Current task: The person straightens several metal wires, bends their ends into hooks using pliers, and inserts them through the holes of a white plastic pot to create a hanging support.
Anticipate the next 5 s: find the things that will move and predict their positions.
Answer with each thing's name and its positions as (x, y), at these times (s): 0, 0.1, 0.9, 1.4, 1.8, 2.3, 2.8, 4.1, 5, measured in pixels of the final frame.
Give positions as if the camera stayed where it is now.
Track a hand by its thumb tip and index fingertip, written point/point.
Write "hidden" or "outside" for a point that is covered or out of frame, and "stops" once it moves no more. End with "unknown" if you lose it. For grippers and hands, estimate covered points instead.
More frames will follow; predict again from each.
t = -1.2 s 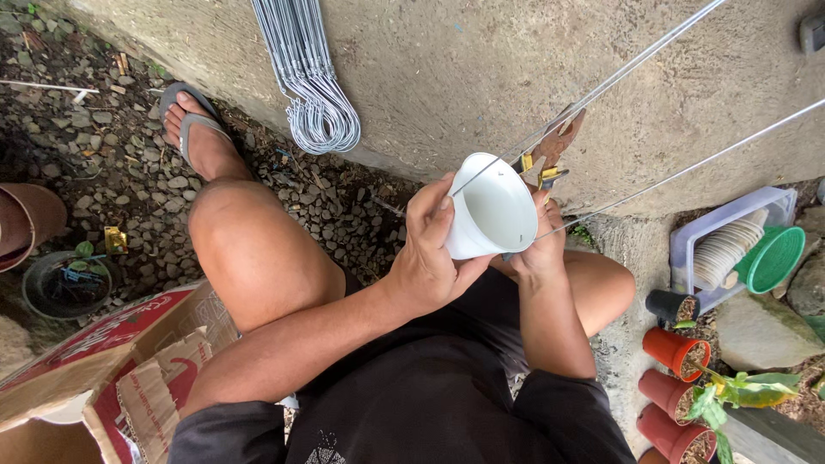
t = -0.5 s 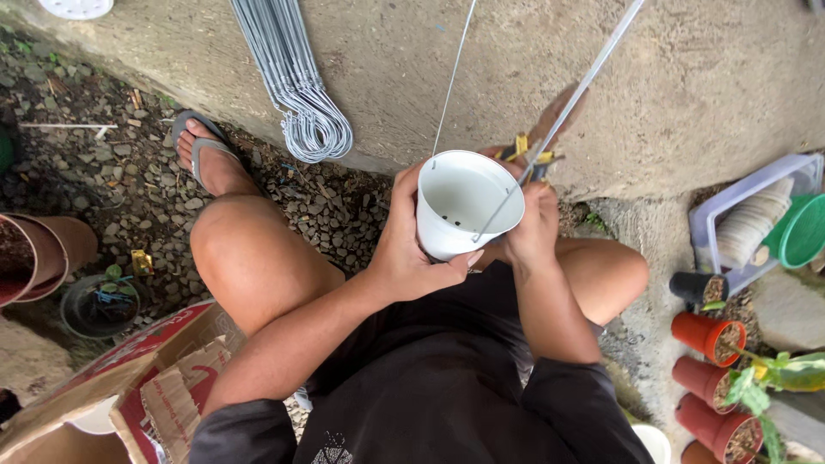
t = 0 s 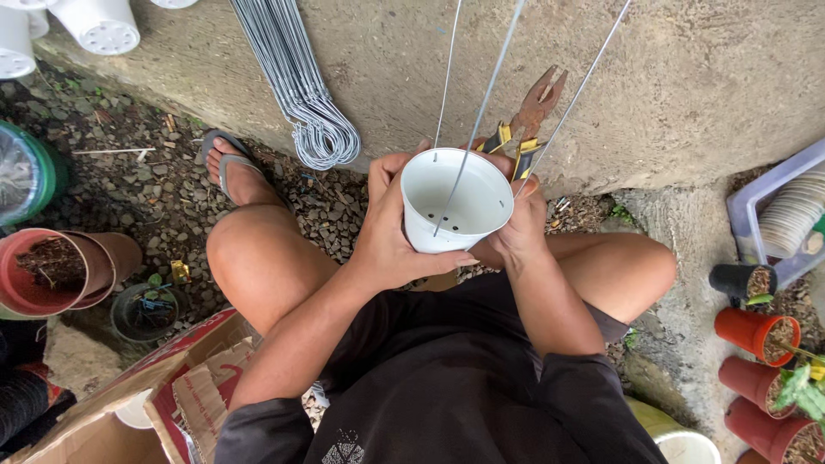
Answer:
white plastic pot: (455, 200) (450, 195) (431, 192) (408, 178) (408, 185) (410, 193) (402, 193) (437, 233) (438, 239)
rusty pliers with yellow and black handles: (523, 129) (521, 129) (522, 146) (508, 199) (507, 222) (511, 247) (527, 222) (488, 170) (487, 174)
three-strand metal wire hanger: (509, 71) (515, 68) (529, 62) (441, 66) (436, 64) (420, 71) (393, 67) (518, 118) (519, 126)
left hand: (466, 258)/(434, 159) (465, 258)/(418, 150) (433, 248)/(393, 132) (436, 253)/(368, 128) (434, 252)/(380, 145) (440, 259)/(392, 152) (424, 248)/(413, 180) (452, 294)/(424, 195) (452, 297)/(421, 199)
right hand: (529, 188)/(473, 159) (527, 183)/(475, 159) (455, 209)/(460, 161) (421, 221)/(465, 168) (438, 227)/(463, 180) (441, 244)/(463, 202) (472, 223)/(469, 205) (524, 179)/(519, 154) (510, 189)/(508, 151)

